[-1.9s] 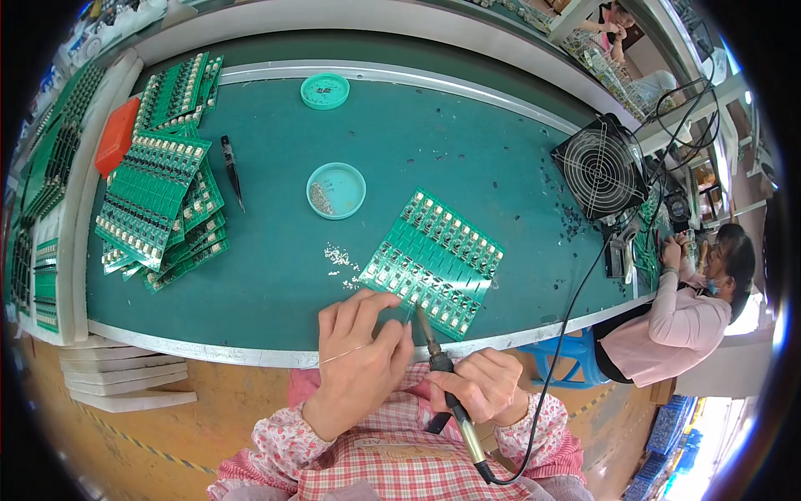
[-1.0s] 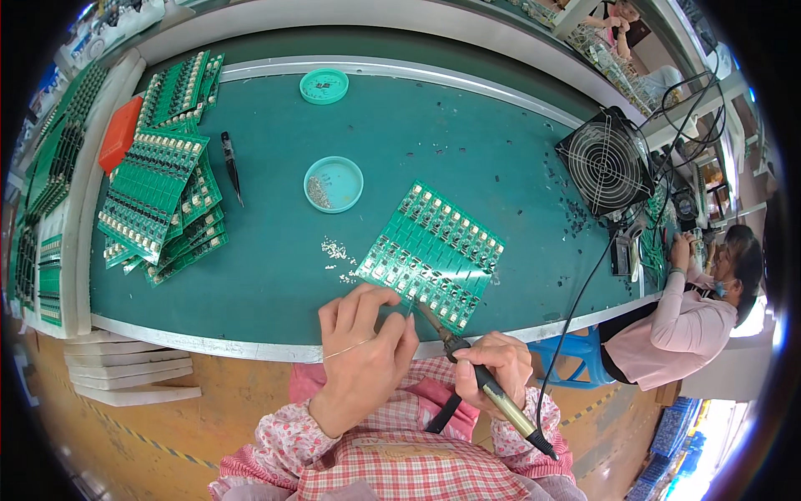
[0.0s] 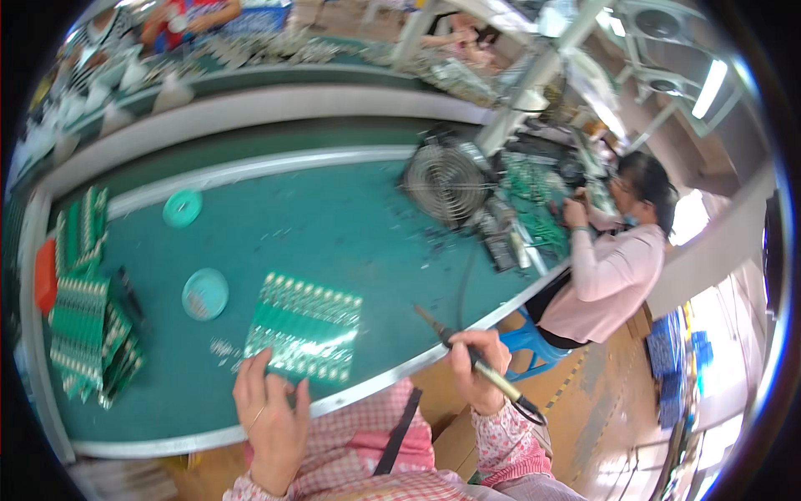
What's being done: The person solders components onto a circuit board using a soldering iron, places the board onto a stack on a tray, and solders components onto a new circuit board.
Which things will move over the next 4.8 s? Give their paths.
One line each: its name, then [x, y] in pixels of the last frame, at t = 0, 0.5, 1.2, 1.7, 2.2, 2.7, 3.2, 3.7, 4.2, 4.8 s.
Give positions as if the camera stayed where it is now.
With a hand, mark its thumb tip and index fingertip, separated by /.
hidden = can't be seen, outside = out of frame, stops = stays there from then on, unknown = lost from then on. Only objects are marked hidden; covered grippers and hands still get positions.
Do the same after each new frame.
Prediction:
soldering iron: [481, 363] [515, 293] [419, 387] [401, 415] [392, 422] [375, 437] [414, 417] [405, 422] [385, 442] [420, 426]
thin solder wire: [260, 411] [256, 387] [286, 419] [295, 411] stops
left hand: [296, 387]/[285, 396] [294, 369]/[287, 359] [318, 403]/[309, 412] [320, 396]/[313, 404] [324, 394]/[316, 397] [322, 397]/[315, 399] [328, 398]/[320, 406] stops
right hand: [450, 344]/[456, 338] [507, 267]/[512, 264] [385, 389]/[387, 375] [375, 406]/[380, 397] [364, 410]/[369, 404] [352, 430]/[352, 419] [386, 411]/[390, 402] [378, 417]/[381, 410] [368, 428]/[362, 421] [395, 417]/[400, 410]

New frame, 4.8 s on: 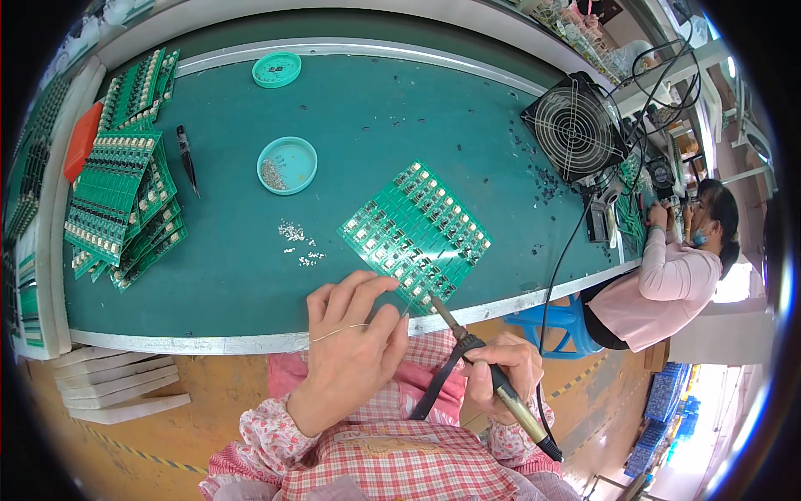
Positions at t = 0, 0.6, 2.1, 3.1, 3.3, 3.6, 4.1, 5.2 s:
soldering iron: [496, 377] [479, 382] [523, 312] [501, 377] [495, 380] [453, 398] [506, 386] [500, 372]
thin solder wire: [358, 326] [366, 324] [365, 320] [372, 329] [373, 327] [373, 329] [365, 333] [385, 319]
left hand: [396, 322]/[386, 325] [401, 321]/[392, 325] [402, 318]/[393, 324] [409, 326]/[401, 331] [410, 325]/[404, 325] [409, 327]/[400, 332] [406, 331]/[396, 337] [418, 319]/[413, 321]
right hand: [470, 360]/[479, 353] [447, 363]/[456, 356] [509, 292]/[497, 301] [472, 360]/[481, 357] [466, 363]/[474, 360] [435, 380]/[441, 375] [478, 372]/[486, 369] [473, 359]/[484, 355]

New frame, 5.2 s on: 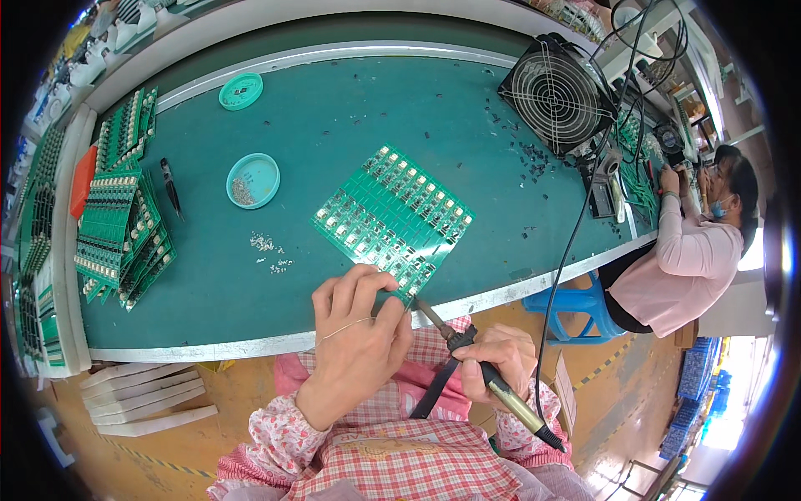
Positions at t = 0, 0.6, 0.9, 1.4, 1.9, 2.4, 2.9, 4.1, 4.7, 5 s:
soldering iron: [486, 371] [485, 377] [509, 350] [506, 343] [499, 354] [603, 315] [627, 216] [506, 251] [475, 249] [447, 339]
thin solder wire: [364, 319] [359, 320] [362, 320] [366, 316] [364, 317] [363, 314] [300, 247] [263, 265] [350, 366] [358, 361]
green circuit board panel: [393, 220] [393, 220] [393, 220] [393, 220] [393, 220] [393, 220] [393, 220] [406, 209] [386, 270] [386, 270]
left hand: [400, 318]/[393, 319] [398, 318]/[392, 317] [402, 319]/[394, 318] [402, 315]/[396, 314] [398, 315]/[392, 314] [402, 316]/[393, 319] [367, 234]/[350, 230] [355, 232]/[363, 232] [396, 372]/[387, 369] [407, 373]/[385, 371]
right hand: [457, 356]/[465, 352] [458, 361]/[459, 359] [485, 341]/[488, 336] [485, 331]/[485, 327] [471, 345]/[476, 339] [602, 293]/[595, 290] [625, 192]/[625, 181] [468, 243]/[496, 196] [431, 269]/[443, 226] [430, 367]/[426, 356]

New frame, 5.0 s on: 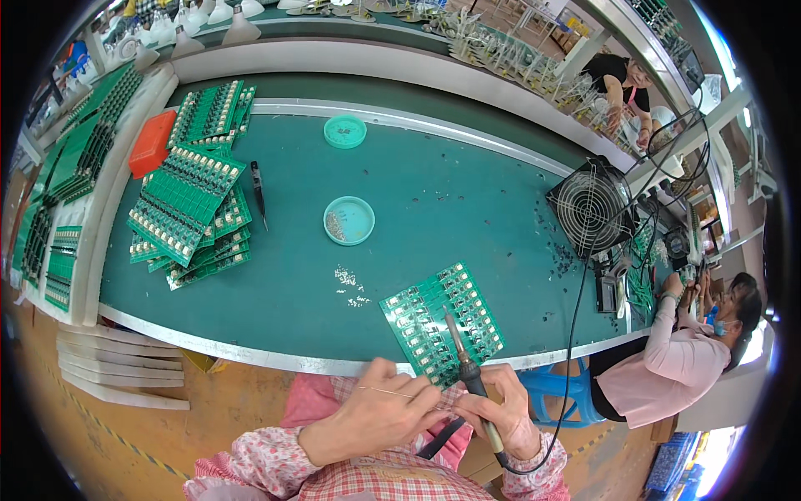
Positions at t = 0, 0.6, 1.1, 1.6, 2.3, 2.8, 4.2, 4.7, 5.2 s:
soldering iron: [476, 388] [500, 350] [541, 340] [534, 329] [518, 331] [520, 325] stops
thin solder wire: [398, 395] [344, 365] [355, 363] [368, 216] [361, 218] [382, 231] [407, 236] [403, 232] [397, 226]
green circuit board panel: [442, 323] [441, 328] [455, 322] [462, 272] [453, 281] [461, 283] [462, 279] [461, 275] [455, 273]
left hand: [438, 411]/[421, 406] [381, 366]/[374, 371] [393, 362]/[384, 366] [400, 268]/[401, 237] [391, 270]/[391, 242] [401, 271]/[403, 244] [421, 265]/[433, 259] [418, 256]/[430, 253] [410, 250]/[418, 245]
right hand: [455, 411]/[458, 399] [462, 367]/[492, 337] [515, 341]/[538, 314] [500, 330]/[532, 303] [486, 331]/[515, 315] [496, 323]/[516, 305] [501, 314]/[516, 292] [500, 315]/[520, 290] [496, 323]/[524, 296]

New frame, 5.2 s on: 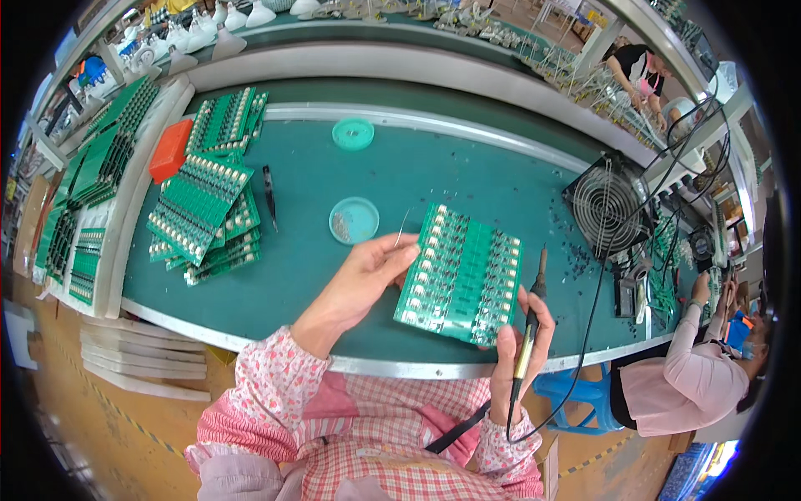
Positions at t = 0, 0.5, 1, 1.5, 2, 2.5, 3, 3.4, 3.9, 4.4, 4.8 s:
soldering iron: [529, 326] [525, 326] [515, 320] [508, 318] [507, 319] [526, 335] [521, 339] [526, 340] stops
green circuit board panel: [459, 276] [458, 278] [454, 275] [458, 274] [463, 277] [459, 281] [456, 285] [454, 298] [455, 306] stops
left hand: [413, 252]/[425, 246] [413, 248]/[429, 247] [412, 245]/[430, 247] [427, 261]/[439, 252] [432, 264]/[444, 252] [407, 254]/[414, 239] [403, 254]/[412, 238] [407, 257]/[417, 242] [412, 260]/[424, 239] stops
right hand: [502, 327]/[533, 299] [507, 322]/[526, 299] [499, 317]/[514, 295] [488, 316]/[500, 294] [489, 314]/[505, 290] [495, 329]/[523, 314] [481, 334]/[516, 323] [484, 338]/[523, 326] [494, 338]/[534, 315] [497, 338]/[535, 315] [494, 339]/[530, 320]

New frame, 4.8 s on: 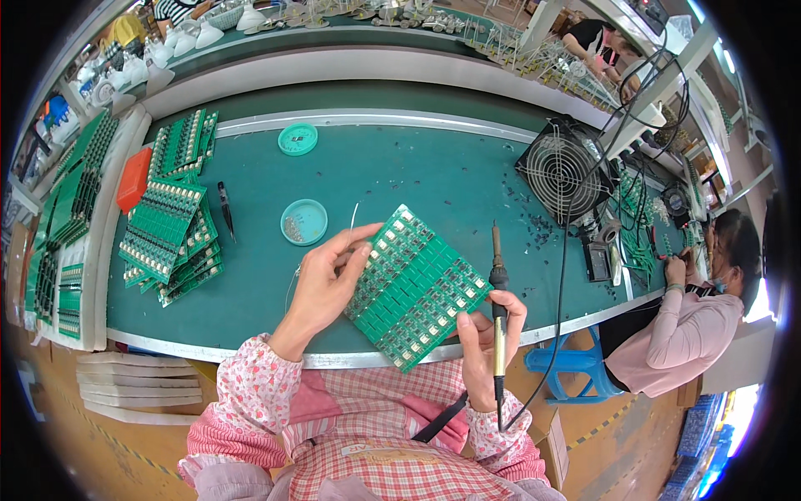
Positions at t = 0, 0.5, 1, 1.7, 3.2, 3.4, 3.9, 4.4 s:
soldering iron: [499, 313] [494, 316] [484, 285] [484, 297] [484, 287] [481, 293] [456, 295] [447, 333]
thin solder wire: [353, 219] [337, 212] [196, 224] hidden hidden hidden hidden hidden
green circuit board panel: [414, 287] [407, 281] [279, 245] [19, 303] [65, 304] stops
green circuit board panel: [161, 229] [161, 229] [161, 229] [161, 229] [161, 229] [161, 229] [167, 211] [391, 289]
left hand: [367, 249]/[379, 228] [360, 246]/[368, 225] [220, 232]/[229, 212] [37, 311]/[34, 305] [78, 289]/[51, 267] [124, 249]/[86, 205] [192, 223]/[156, 169] [409, 324]/[354, 227]
right hand: [460, 317]/[495, 293] [451, 318]/[486, 300] [463, 281]/[474, 261] [462, 286]/[462, 269] [469, 280]/[473, 269] [465, 287]/[469, 276] [434, 294]/[443, 278] [400, 358]/[447, 301]

